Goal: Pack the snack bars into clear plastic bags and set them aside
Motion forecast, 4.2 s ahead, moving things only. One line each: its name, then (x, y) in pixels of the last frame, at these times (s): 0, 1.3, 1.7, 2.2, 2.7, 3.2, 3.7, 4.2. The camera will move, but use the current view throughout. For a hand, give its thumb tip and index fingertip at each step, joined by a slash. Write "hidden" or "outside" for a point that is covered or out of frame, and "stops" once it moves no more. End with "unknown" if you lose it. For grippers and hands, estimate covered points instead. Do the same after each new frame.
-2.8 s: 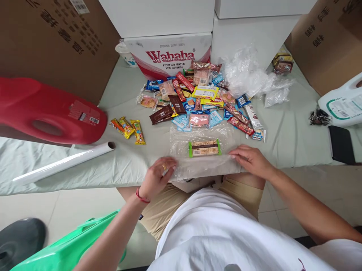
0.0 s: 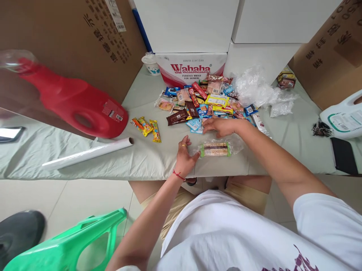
snack bar with green ends: (215, 150) (210, 146) (213, 145) (222, 146) (222, 143) (221, 142) (215, 140) (208, 141)
clear plastic bag: (217, 147) (215, 144) (218, 144) (236, 143) (234, 142) (227, 142) (218, 139) (210, 140)
left hand: (198, 152)/(188, 136) (192, 148)/(192, 145) (194, 146)/(191, 150) (209, 145)/(208, 146) (215, 143)/(208, 140) (219, 146)/(211, 138) (218, 147)/(213, 140) (203, 143)/(197, 134)
right hand: (216, 137)/(203, 136) (200, 158)/(195, 154) (203, 157)/(195, 151) (248, 131)/(244, 130) (242, 139)/(238, 138) (233, 147)/(235, 143) (226, 139)/(224, 139) (215, 142)/(212, 140)

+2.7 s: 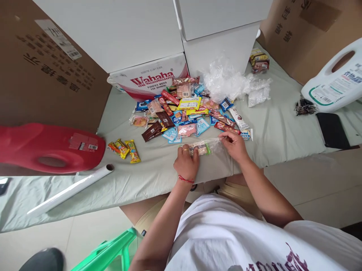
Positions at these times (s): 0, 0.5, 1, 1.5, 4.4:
snack bar with green ends: (199, 150) (196, 149) (191, 148) (186, 150) hidden
clear plastic bag: (205, 148) (200, 149) (193, 147) (188, 149) hidden
left hand: (195, 149)/(189, 147) (200, 152)/(191, 145) (200, 152)/(194, 145) (182, 152)/(175, 144) (171, 161)/(171, 158)
right hand: (221, 139)/(218, 139) (215, 148)/(217, 143) (204, 144)/(203, 143) (195, 149)/(193, 147) unknown

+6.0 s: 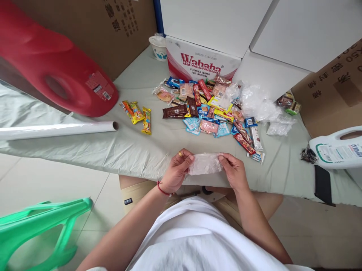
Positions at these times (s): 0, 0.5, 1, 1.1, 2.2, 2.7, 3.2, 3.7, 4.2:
clear plastic bag: (205, 163) (211, 174) (209, 165) (209, 160) (203, 153) (203, 156) (198, 161) (191, 164) (205, 164)
left hand: (195, 157)/(191, 161) (209, 169)/(207, 159) (205, 162)/(202, 163) (201, 157)/(198, 160) (174, 150)/(168, 148) unknown
right hand: (219, 157)/(217, 157) (225, 160)/(221, 161) (217, 165)/(217, 163) (222, 164)/(222, 162) (221, 160)/(221, 162) (225, 170)/(224, 172) (208, 163)/(209, 156) (212, 153)/(211, 156) (235, 156)/(234, 158)

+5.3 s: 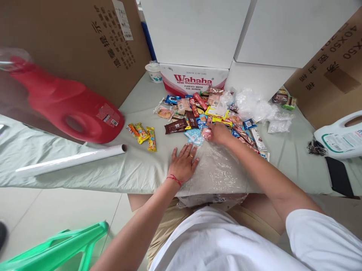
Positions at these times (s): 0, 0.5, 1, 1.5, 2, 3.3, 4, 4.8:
pink snack packet: (208, 132) (208, 146) (209, 163) (210, 161) (205, 164) (202, 163) (206, 165) (209, 162)
pink snack packet: (165, 112) (165, 112) (165, 112) (165, 112) (165, 112) (208, 152) (205, 162) (210, 160)

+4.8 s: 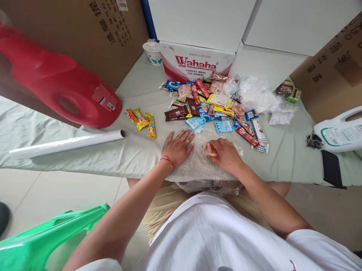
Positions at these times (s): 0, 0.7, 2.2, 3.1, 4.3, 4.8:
clear plastic bag: (208, 162) (208, 162) (212, 151) (214, 150) (223, 155) (223, 156)
pink snack packet: (210, 151) (210, 153) (210, 153) (210, 153) (219, 154) (217, 154)
pink snack packet: (211, 149) (209, 151) (212, 149) (212, 149) (219, 152) (216, 152)
left hand: (193, 145)/(195, 134) (190, 144)/(193, 133) (190, 148)/(189, 153) (194, 144)/(192, 139) (214, 152)/(213, 151) (214, 153)/(214, 150)
right hand: (210, 156)/(209, 146) (213, 180)/(210, 158) (219, 143)/(221, 147) (203, 133)/(201, 134) (233, 151)/(232, 148) (241, 151)/(242, 147)

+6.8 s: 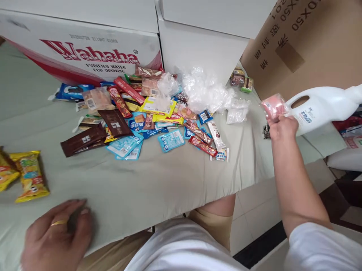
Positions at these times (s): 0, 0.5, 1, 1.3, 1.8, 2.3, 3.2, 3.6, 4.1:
clear plastic bag: (274, 108) (244, 85) (245, 88) stops
pink snack packet: (274, 108) (244, 85) (245, 88) stops
pink snack packet: (274, 105) (244, 84) (244, 87) stops
clear plastic bag: hidden hidden hidden hidden (133, 187) (148, 187) (157, 188) (155, 201) (146, 206)
right hand: (276, 114)/(278, 110) (258, 82)/(250, 84) (236, 85)/(233, 83) (202, 107)/(198, 107) (138, 192)/(148, 181) (171, 186)/(180, 176) (159, 200)/(160, 194) (175, 178)/(179, 176) (162, 185)/(168, 181)

